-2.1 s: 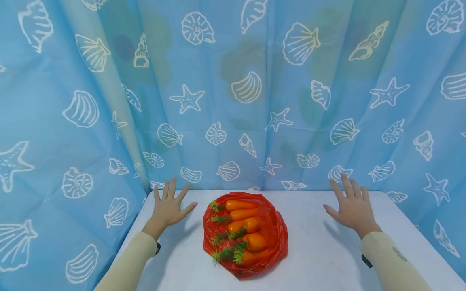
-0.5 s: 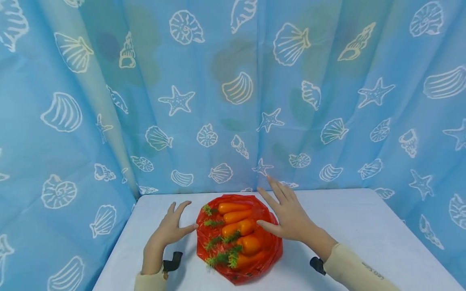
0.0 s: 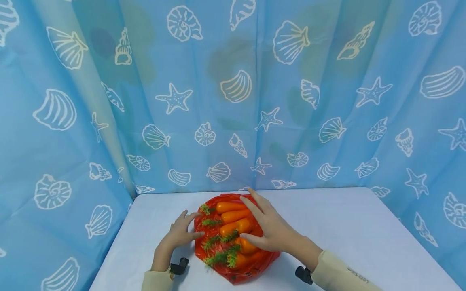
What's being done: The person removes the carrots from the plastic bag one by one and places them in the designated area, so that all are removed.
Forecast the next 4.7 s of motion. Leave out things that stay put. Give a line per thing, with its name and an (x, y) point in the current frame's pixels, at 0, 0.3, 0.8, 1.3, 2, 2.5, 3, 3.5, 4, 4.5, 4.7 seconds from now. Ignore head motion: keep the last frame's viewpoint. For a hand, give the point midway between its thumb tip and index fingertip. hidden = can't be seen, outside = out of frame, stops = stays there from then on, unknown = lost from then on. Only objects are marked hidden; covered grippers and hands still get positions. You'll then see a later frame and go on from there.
right hand: (243, 215) (233, 224) (245, 219) (251, 224) (250, 227) (250, 231) (250, 233) (250, 235) (249, 239) (246, 241) (244, 242)

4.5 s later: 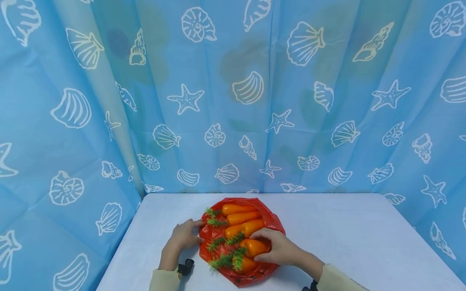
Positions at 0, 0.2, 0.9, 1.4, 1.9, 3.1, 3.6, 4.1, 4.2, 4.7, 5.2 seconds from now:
orange carrot with green top: (256, 247) (253, 247) (252, 243) (245, 232) (255, 217) (276, 210) (287, 211) (289, 213) (290, 212) (295, 212) (295, 213)
right hand: (254, 244) (252, 245) (247, 239) (239, 223) (247, 204) (271, 196) (282, 198) (284, 201) (285, 201) (291, 202) (290, 203)

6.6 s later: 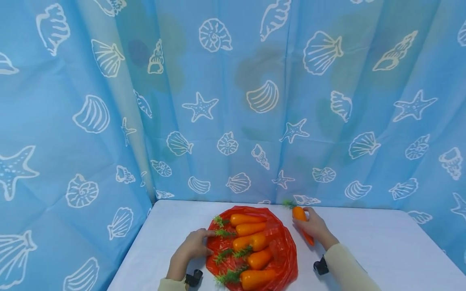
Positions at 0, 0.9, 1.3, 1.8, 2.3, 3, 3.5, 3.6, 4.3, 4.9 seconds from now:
right hand: (300, 213) (298, 214) (299, 215) (299, 216) (300, 215) (301, 215) (305, 208) (304, 204) (278, 196) (256, 211)

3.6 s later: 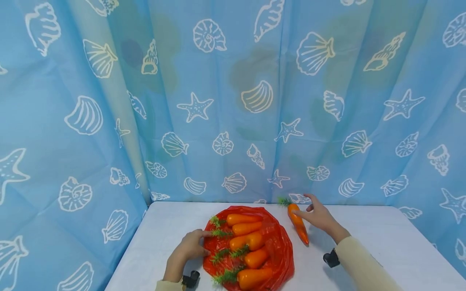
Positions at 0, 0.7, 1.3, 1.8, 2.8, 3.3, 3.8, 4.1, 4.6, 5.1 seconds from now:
right hand: (300, 202) (274, 195) (252, 210) (239, 226) (256, 229) (260, 231) (259, 233) (259, 233) (257, 235) (256, 239)

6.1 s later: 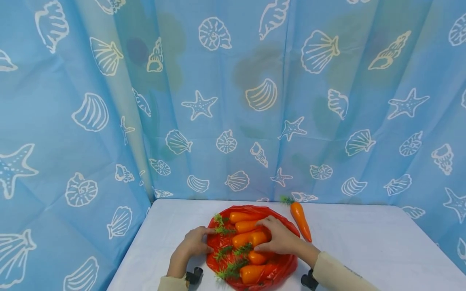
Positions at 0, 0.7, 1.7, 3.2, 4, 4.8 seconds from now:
orange carrot with green top: (261, 238) (261, 240) (259, 243) (260, 233) (264, 225) (275, 216)
right hand: (257, 234) (256, 240) (255, 237) (258, 230) (262, 222) (270, 213)

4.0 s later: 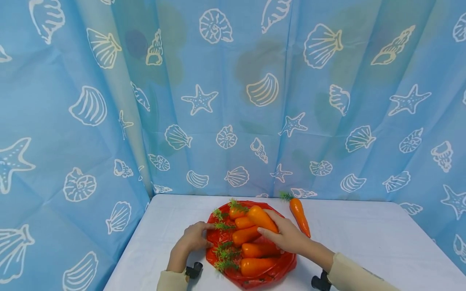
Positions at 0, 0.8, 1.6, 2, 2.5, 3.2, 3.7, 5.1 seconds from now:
orange carrot with green top: (264, 221) (275, 213) (294, 196) (302, 196) (311, 197) (314, 198) (318, 200) (318, 218)
right hand: (261, 218) (270, 209) (288, 193) (297, 191) (305, 192) (310, 193) (314, 196) (315, 210)

